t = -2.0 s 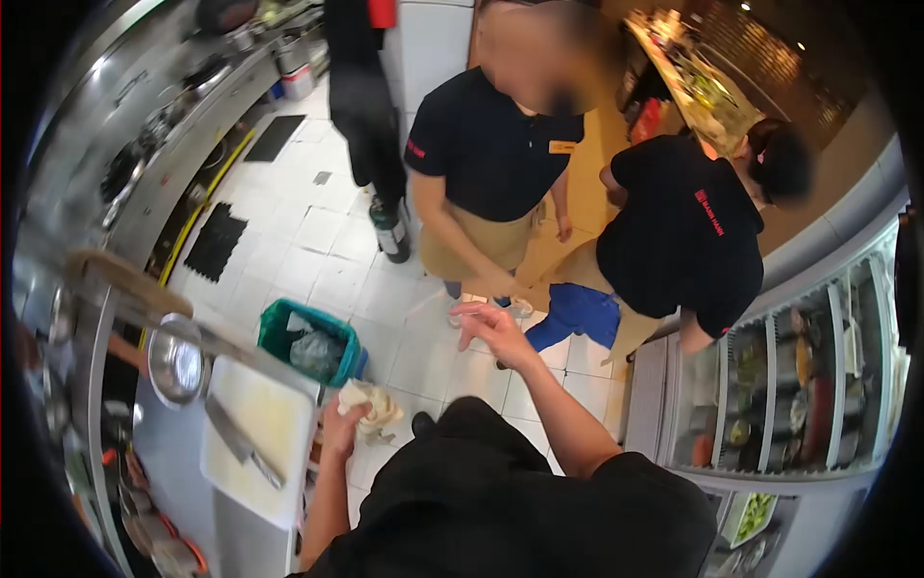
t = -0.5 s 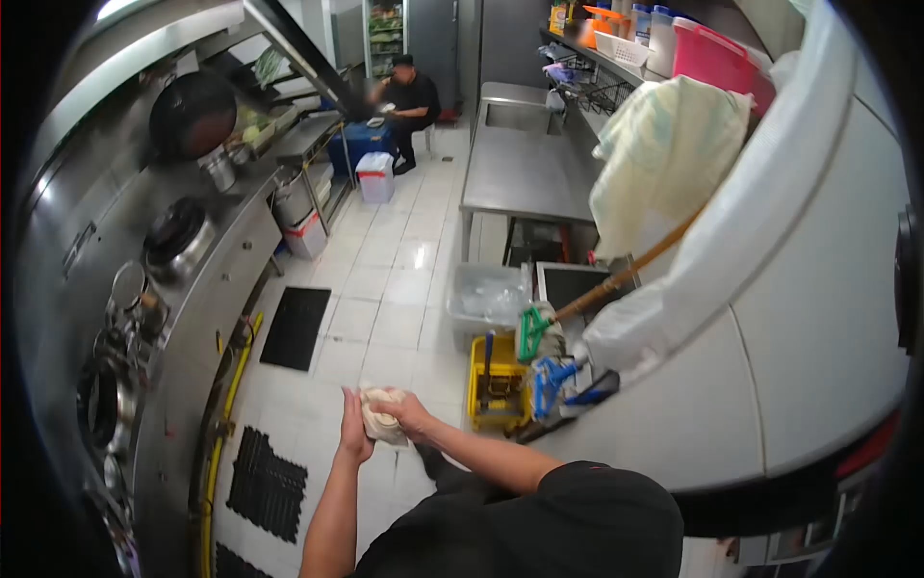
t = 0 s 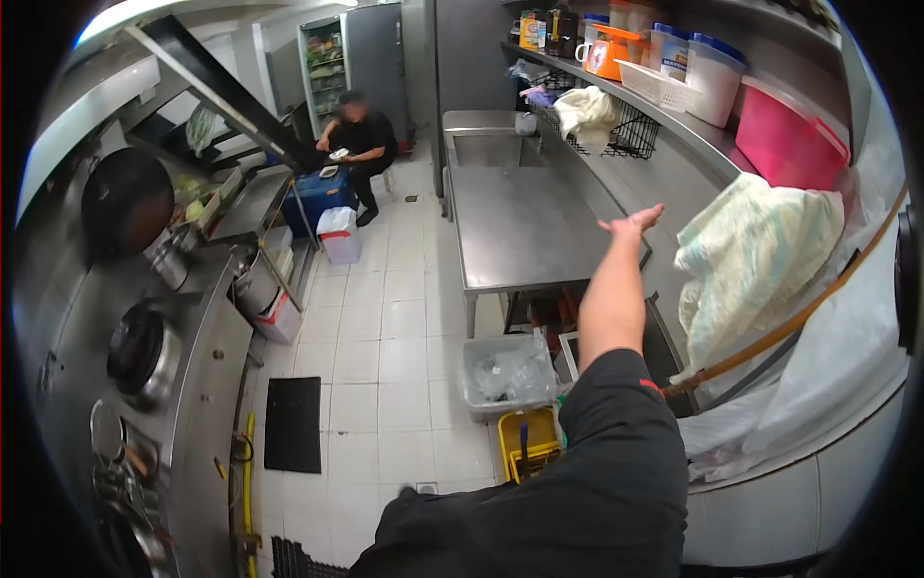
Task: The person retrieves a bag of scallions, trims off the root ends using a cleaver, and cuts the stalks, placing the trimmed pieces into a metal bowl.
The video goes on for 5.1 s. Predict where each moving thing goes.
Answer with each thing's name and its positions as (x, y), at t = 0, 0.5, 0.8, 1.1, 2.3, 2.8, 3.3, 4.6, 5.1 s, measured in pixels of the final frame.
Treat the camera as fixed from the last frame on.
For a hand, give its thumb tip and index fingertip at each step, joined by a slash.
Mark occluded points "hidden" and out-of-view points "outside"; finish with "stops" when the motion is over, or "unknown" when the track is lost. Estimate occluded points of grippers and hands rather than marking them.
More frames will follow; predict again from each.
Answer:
cream cloth rag: (576, 261) (590, 121) stops

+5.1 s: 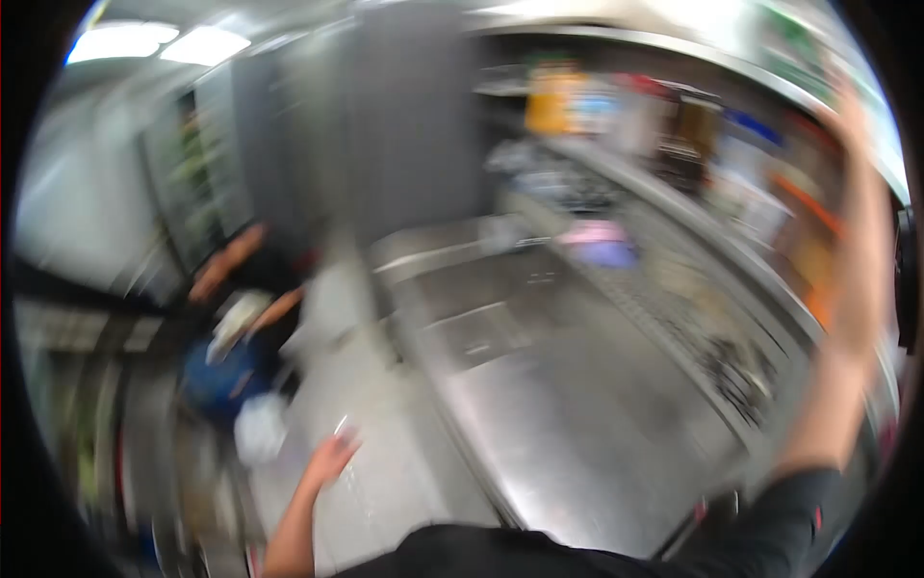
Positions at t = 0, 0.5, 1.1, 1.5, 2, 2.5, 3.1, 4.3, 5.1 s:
clear plastic bag of scallions: hidden hidden hidden hidden hidden (113, 484) outside hidden hidden
bunch of scallions: hidden hidden hidden hidden hidden (94, 465) outside hidden hidden
left hand: (353, 448)/(351, 439) (325, 477)/(319, 470) (139, 497)/(131, 501) unknown
right hand: (801, 75)/(817, 44) (689, 41)/(699, 16) (430, 313)/(429, 304) (255, 513)/(264, 508) (52, 363)/(47, 387) (122, 454)/(134, 479) outside unknown

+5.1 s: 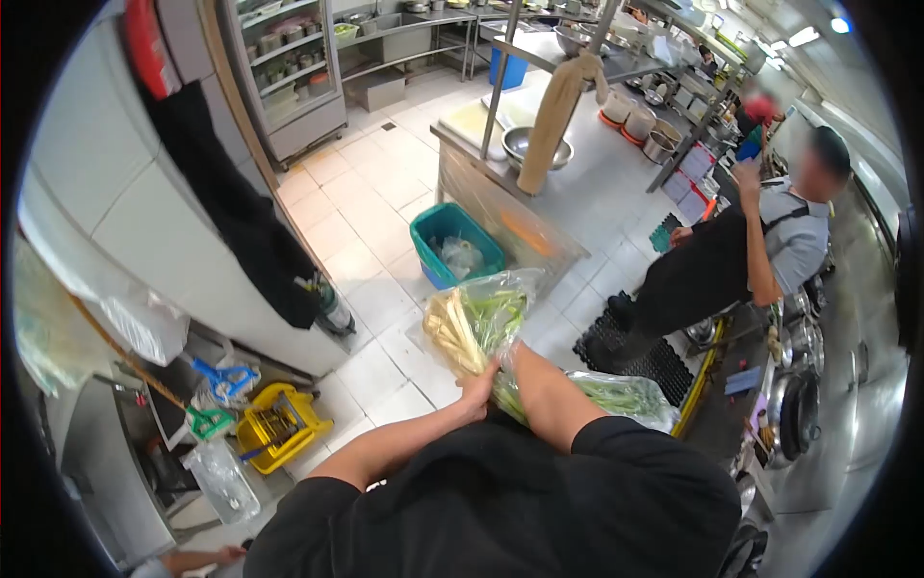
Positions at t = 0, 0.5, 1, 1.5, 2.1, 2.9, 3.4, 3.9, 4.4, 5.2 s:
clear plastic bag of scallions: (498, 340) (385, 171) (348, 89) (467, 51) (554, 86) (559, 86) (547, 63) (560, 72) (565, 86) (556, 76)
bunch of scallions: (465, 329) (364, 150) (338, 69) (480, 39) (551, 80) (554, 69) (541, 44) (558, 51) (568, 65) (557, 55)
left hand: (499, 360)/(465, 371) (394, 193)/(364, 219) (353, 98)/(327, 100) (466, 47)/(485, 27) (549, 88)/(562, 98) (544, 99)/(558, 99) (527, 79)/(529, 81) (551, 74)/(554, 75) (565, 85)/(564, 87) (570, 77)/(576, 76)
right hand: (484, 279)/(459, 286) (375, 140)/(359, 153) (348, 70)/(337, 78) (488, 48)/(483, 45) (550, 100)/(552, 101) (491, 84)/(489, 90) (517, 68)/(521, 71) (548, 96)/(556, 101) (560, 117)/(553, 124) (516, 106)/(514, 114)

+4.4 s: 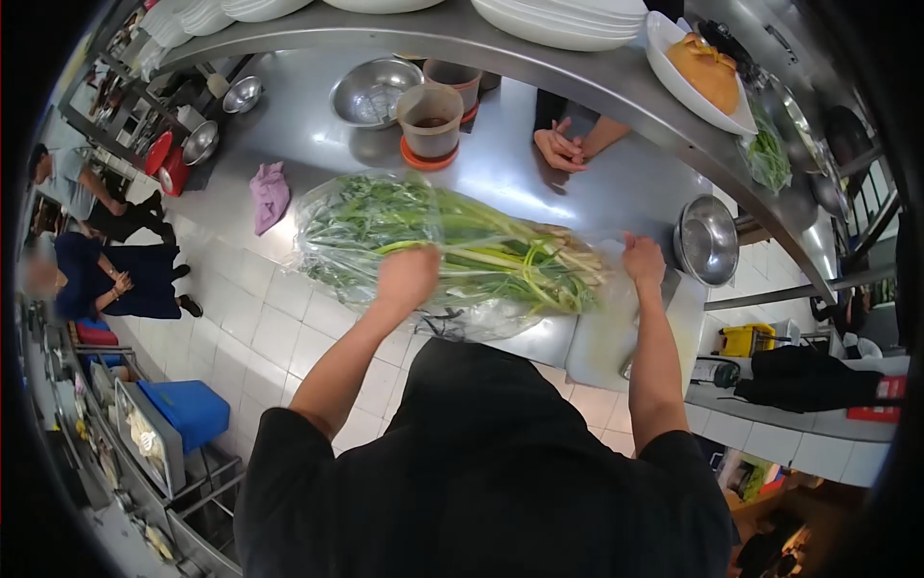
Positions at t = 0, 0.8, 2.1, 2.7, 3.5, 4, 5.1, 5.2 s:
clear plastic bag of scallions: (445, 253) (464, 269) (442, 272) (454, 264) stops
bunch of scallions: (491, 241) (567, 266) stops
single dark green scallion leaf: hidden (520, 272) (595, 265) (588, 246) (501, 210) (514, 245) (470, 188) (474, 188)
left hand: (434, 257)/(427, 261) (407, 246)/(391, 231) (469, 278)/(469, 278) (516, 247)/(530, 233) (526, 270)/(534, 249) (536, 285)/(558, 256) (530, 191)/(529, 183) (556, 204)/(554, 194)
right hand: (628, 232)/(632, 243) (670, 310)/(678, 304) (641, 308)/(642, 300) (629, 317)/(626, 309) (580, 281)/(580, 270) (603, 315)/(611, 306) (609, 334)/(618, 317) (615, 332)/(622, 313)

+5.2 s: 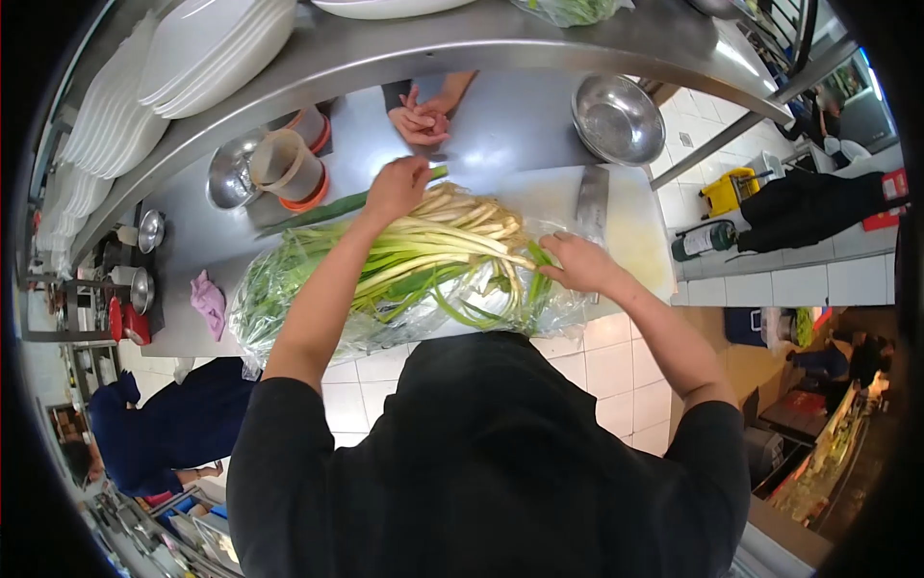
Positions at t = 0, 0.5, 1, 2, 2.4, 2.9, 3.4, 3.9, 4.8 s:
bunch of scallions: (437, 234) (437, 234) (445, 236) (451, 233) (455, 240) (457, 237) (457, 243) (428, 246) (407, 220)
left hand: (424, 176)/(419, 167) (459, 257)/(460, 237) (456, 254)/(460, 236) (482, 251)/(488, 225) (480, 284)/(491, 257) (478, 260)/(481, 224) (471, 265)/(483, 240) (450, 250)/(439, 225) (426, 229)/(423, 198)
right hand: (549, 268)/(548, 244) (535, 269)/(538, 256) (500, 256)/(500, 252) (520, 244)/(522, 220) (528, 277)/(519, 258) (522, 233)/(511, 214) (514, 234)/(508, 220) (486, 241)/(489, 202) (463, 197)/(456, 177)

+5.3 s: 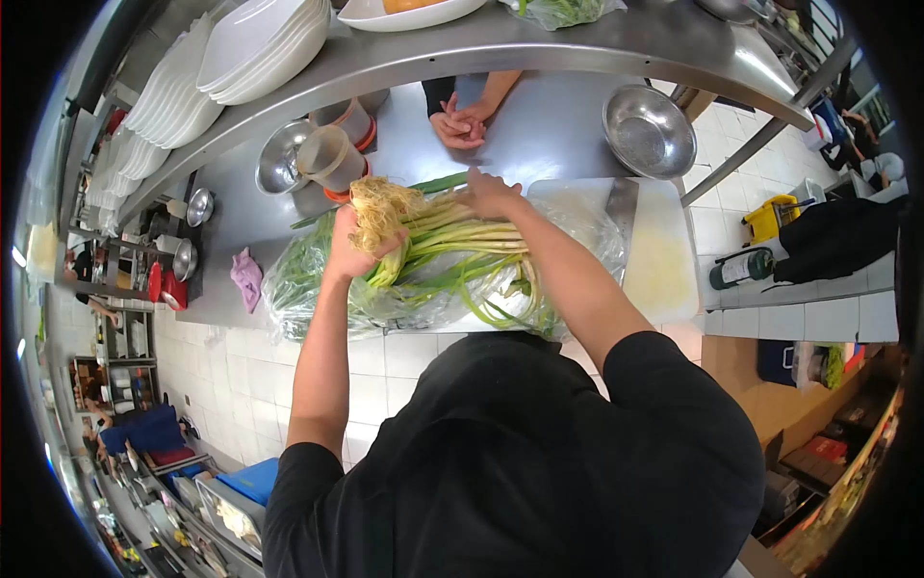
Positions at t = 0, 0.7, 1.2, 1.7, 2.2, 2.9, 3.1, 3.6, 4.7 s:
bunch of scallions: (375, 224) (405, 208) (466, 207) (433, 219) (407, 215) (467, 232) (473, 231) (473, 219) (487, 223)
steel cleaver: (619, 217) (619, 217) (619, 217) (619, 217) (619, 217) (619, 217) (619, 217) (619, 217) (661, 241)
left hand: (399, 235)/(396, 212) (422, 225)/(424, 201) (471, 223)/(474, 193) (448, 241)/(454, 209) (428, 233)/(428, 196) (467, 257)/(484, 220) (474, 248)/(483, 211) (474, 242)/(488, 218) (487, 240)/(492, 210)
right hand: (464, 203)/(474, 180) (469, 198)/(477, 192) (494, 206)/(491, 194) (483, 190)/(469, 186) (467, 192)/(466, 195) (500, 222)/(492, 214) (502, 222)/(493, 212) (514, 223)/(505, 210) (635, 297)/(651, 308)

